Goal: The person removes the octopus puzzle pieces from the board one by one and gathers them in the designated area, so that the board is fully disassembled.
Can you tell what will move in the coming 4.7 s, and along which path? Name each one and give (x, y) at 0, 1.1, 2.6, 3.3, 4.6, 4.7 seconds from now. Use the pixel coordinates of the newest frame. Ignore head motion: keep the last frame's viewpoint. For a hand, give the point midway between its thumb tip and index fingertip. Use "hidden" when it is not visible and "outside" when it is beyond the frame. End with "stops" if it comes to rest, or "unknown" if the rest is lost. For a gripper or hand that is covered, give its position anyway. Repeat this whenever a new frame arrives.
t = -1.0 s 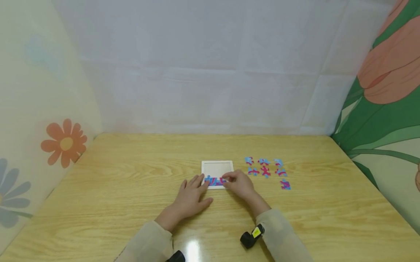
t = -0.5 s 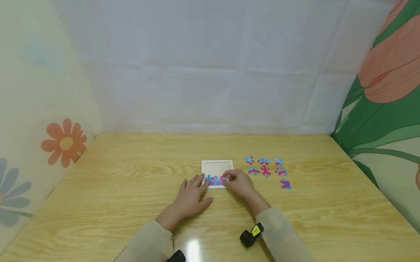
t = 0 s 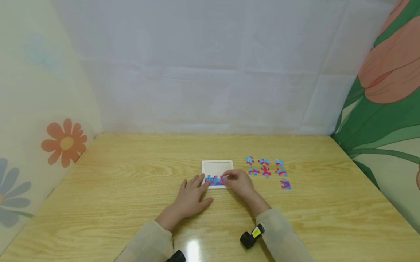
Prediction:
blue and magenta jigsaw edge piece: (219, 180) (220, 180) (233, 176) (254, 176) (270, 178) (270, 179)
right hand: (209, 178) (211, 176) (226, 171) (245, 173) (261, 174) (261, 174)

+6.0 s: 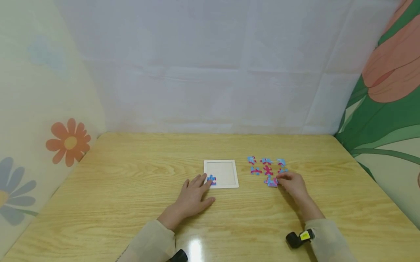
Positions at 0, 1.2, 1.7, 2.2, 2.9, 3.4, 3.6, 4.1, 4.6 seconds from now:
right hand: (263, 177) (266, 174) (263, 170) (245, 166) (213, 170) (205, 174) (204, 175) (202, 178) (202, 178)

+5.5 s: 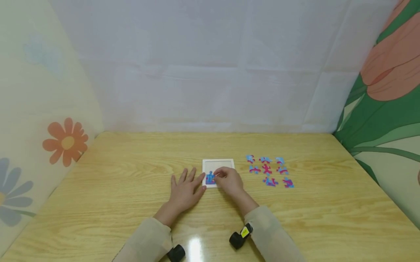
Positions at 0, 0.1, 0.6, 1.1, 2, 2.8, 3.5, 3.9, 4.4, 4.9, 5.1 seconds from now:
blue and purple jigsaw corner piece: (210, 178) (210, 178) (211, 178) (211, 176) (216, 173) (230, 171) (252, 171) (257, 174) (259, 176) stops
right hand: (201, 176) (201, 176) (202, 175) (202, 172) (206, 169) (219, 167) (240, 167) (245, 170) (247, 173) stops

